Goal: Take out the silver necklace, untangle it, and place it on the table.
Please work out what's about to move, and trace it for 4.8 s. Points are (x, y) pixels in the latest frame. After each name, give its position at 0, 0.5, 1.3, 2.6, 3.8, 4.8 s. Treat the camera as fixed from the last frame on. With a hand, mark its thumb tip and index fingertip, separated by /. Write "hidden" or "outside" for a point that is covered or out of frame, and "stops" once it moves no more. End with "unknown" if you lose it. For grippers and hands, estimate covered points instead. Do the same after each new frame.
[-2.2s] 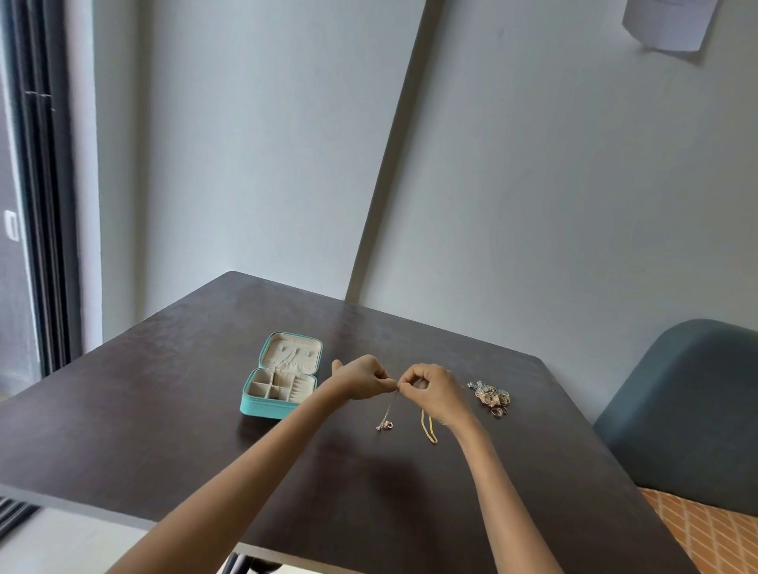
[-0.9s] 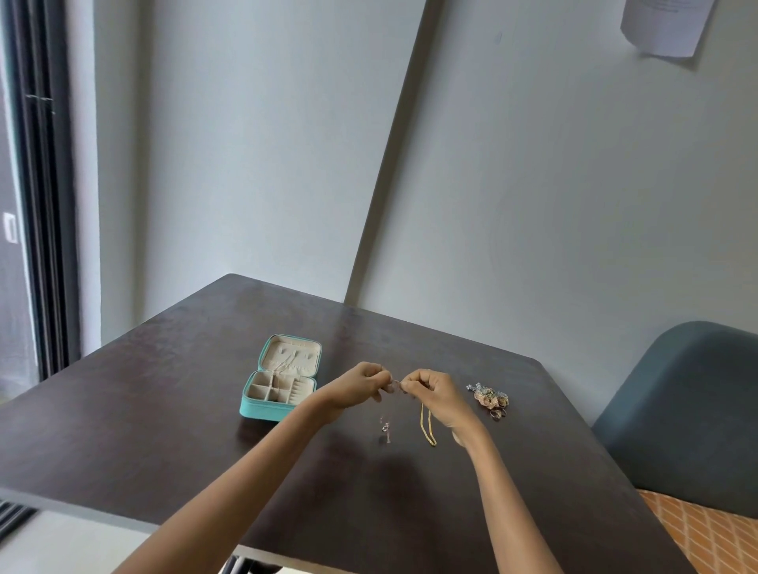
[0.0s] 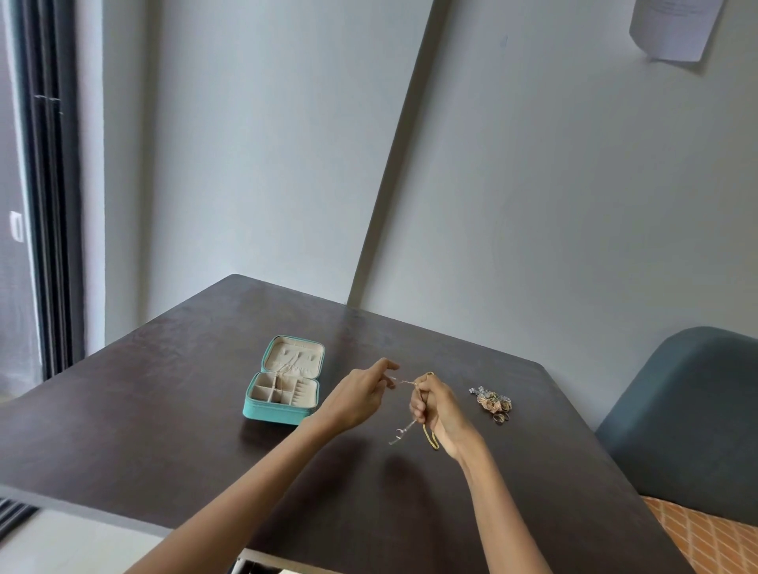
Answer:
thin silver pendant necklace: (412, 421) (413, 387) (395, 399) (393, 397) (398, 380) (416, 406)
left hand: (379, 379)/(393, 366) (373, 362)/(382, 365) (358, 361)/(348, 364) (383, 389)/(379, 397) (344, 344)/(360, 358) (402, 377)/(408, 378)
right hand: (419, 386)/(422, 391) (421, 389)/(431, 395) (413, 402)/(414, 408) (402, 395)/(403, 399) (410, 387)/(406, 390) (410, 378)/(403, 384)

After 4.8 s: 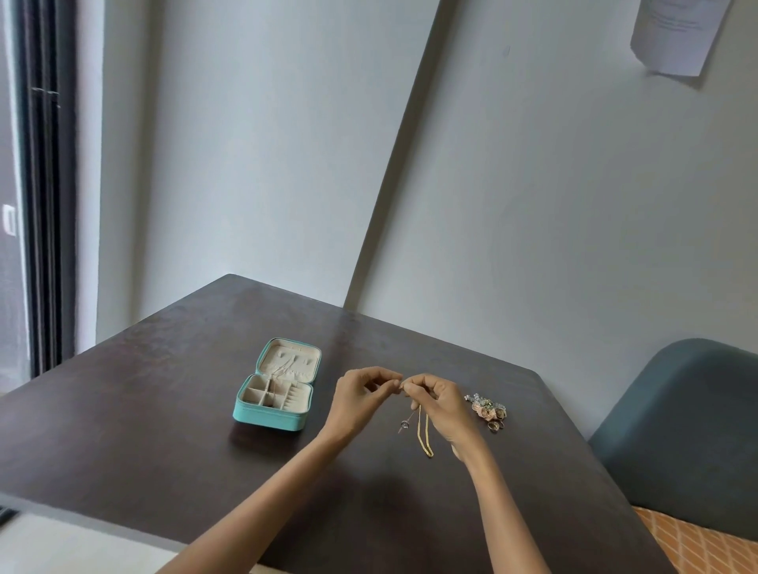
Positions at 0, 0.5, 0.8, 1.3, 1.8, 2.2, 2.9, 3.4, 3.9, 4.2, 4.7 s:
thin silver pendant necklace: (411, 413) (402, 419) (402, 423) (407, 420) (411, 426) (388, 425) (394, 432) (393, 430) (378, 418) (382, 397) (425, 315)
left hand: (398, 383)/(404, 384) (394, 393)/(388, 401) (402, 392)/(393, 396) (399, 386)/(397, 391) (397, 384)/(399, 389) (394, 395)/(387, 387) (388, 396)/(388, 403) (390, 395)/(383, 399) (390, 383)/(382, 387) (399, 362)/(390, 365) (443, 274)/(436, 282)
right hand: (406, 384)/(398, 391) (394, 392)/(390, 396) (398, 390)/(392, 393) (400, 388)/(397, 393) (398, 389)/(396, 393) (398, 393)/(391, 398) (394, 401)/(388, 404) (391, 395)/(389, 402) (394, 384)/(389, 389) (393, 366)/(393, 377) (443, 281)/(435, 285)

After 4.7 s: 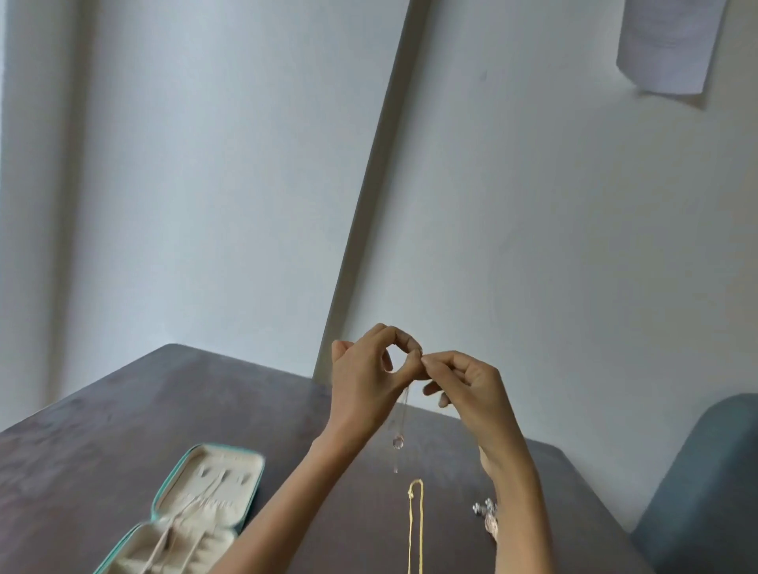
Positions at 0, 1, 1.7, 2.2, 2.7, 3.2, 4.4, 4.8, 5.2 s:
thin silver pendant necklace: (404, 413) (408, 367) (410, 380) (402, 368) (396, 382) (399, 379) (432, 348) (434, 393) (428, 383)
left hand: (427, 348)/(418, 360) (423, 329)/(420, 340) (420, 327)/(425, 335) (426, 327)/(431, 333) (434, 339)/(430, 342) (421, 346)/(420, 359) (428, 349)/(424, 358) (427, 350)/(425, 356) (421, 354)/(422, 366)
right hand: (427, 358)/(417, 364) (423, 332)/(421, 338) (418, 335)/(414, 338) (413, 344)/(412, 352) (411, 353)/(425, 337) (432, 352)/(442, 351) (440, 344)/(432, 360) (428, 351)/(421, 358) (431, 351)/(425, 361)

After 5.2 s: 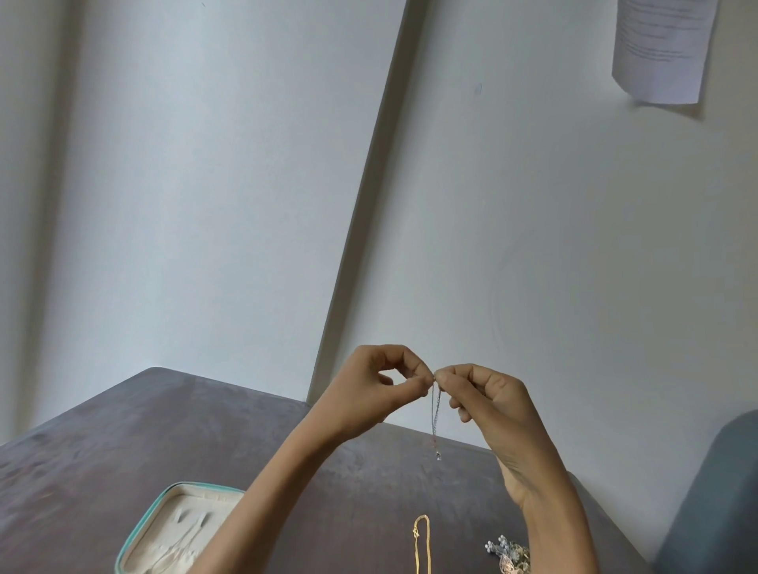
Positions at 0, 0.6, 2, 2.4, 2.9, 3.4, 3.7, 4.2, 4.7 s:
thin silver pendant necklace: (436, 411) (415, 415) (390, 418) (420, 411) (426, 430) (417, 420) (395, 413) (400, 414) (410, 418)
left hand: (427, 377)/(429, 391) (423, 374)/(418, 386) (424, 367)/(421, 373) (424, 372)/(424, 382) (430, 379)/(424, 387) (419, 372)/(418, 381) stops
right hand: (438, 374)/(432, 385) (428, 370)/(420, 377) (425, 358)/(418, 362) (428, 375)/(429, 380) (437, 379)/(436, 386) (424, 371)/(429, 381) (420, 378)/(427, 388) (417, 373)/(424, 378) (419, 382)/(423, 385)

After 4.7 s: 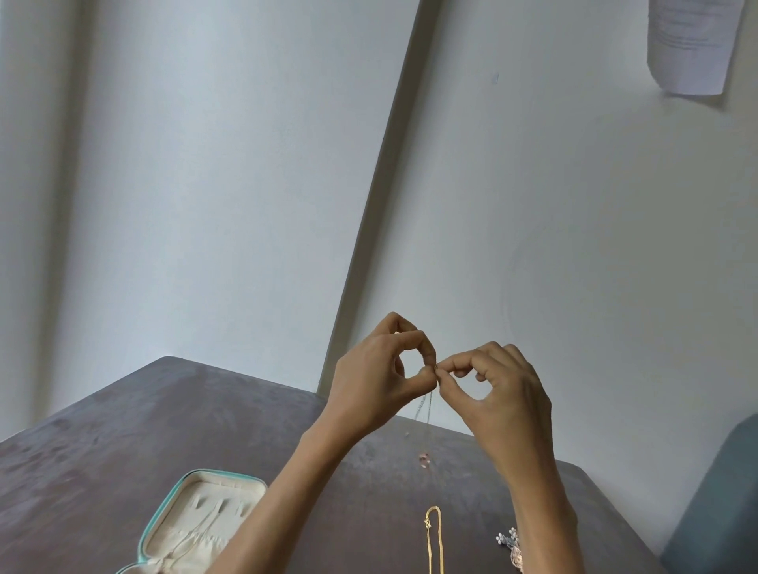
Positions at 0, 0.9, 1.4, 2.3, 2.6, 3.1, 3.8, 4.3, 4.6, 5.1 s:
thin silver pendant necklace: (428, 411) (414, 401) (416, 402) (434, 414) (437, 373) (438, 370) (433, 390) (445, 419) (444, 399) (442, 410)
left hand: (440, 366)/(436, 368) (429, 361)/(432, 369) (432, 361)/(436, 371) (441, 358)/(444, 377) (418, 353)/(425, 369) (396, 348)/(400, 368) (394, 357)/(393, 373) (449, 412)/(447, 424) (433, 400)/(428, 411) (451, 389)/(449, 404)
right hand: (437, 375)/(441, 378) (434, 363)/(425, 368) (430, 370)/(426, 364) (450, 359)/(443, 370) (464, 356)/(454, 370) (487, 359)/(483, 373) (485, 362)/(493, 380) (479, 362)/(485, 385) (478, 374)/(498, 402) (475, 372)/(478, 388)

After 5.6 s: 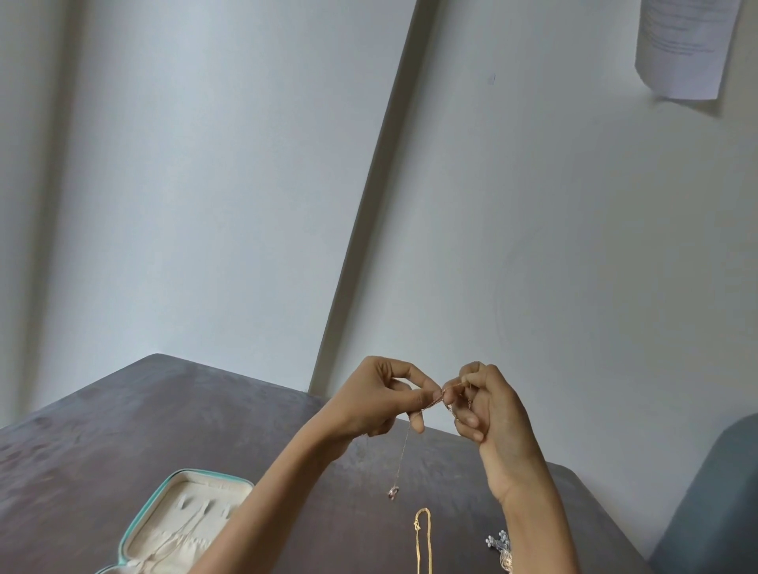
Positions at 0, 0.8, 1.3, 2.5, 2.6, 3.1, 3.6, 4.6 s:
thin silver pendant necklace: (409, 433) (417, 411) (419, 436) (400, 465) (408, 461) (406, 467) (430, 450) (410, 421)
left hand: (442, 389)/(440, 402) (426, 383)/(427, 390) (434, 402)/(428, 406) (423, 407)/(421, 408) (422, 410)/(421, 410) (425, 410)/(421, 418) (409, 394)/(400, 407) (388, 370)/(383, 379)
right hand: (469, 379)/(470, 387) (443, 382)/(432, 383) (432, 395)/(433, 410) (424, 403)/(429, 418) (425, 402)/(429, 416) (433, 404)/(432, 423) (453, 411)/(450, 425) (441, 401)/(433, 414)

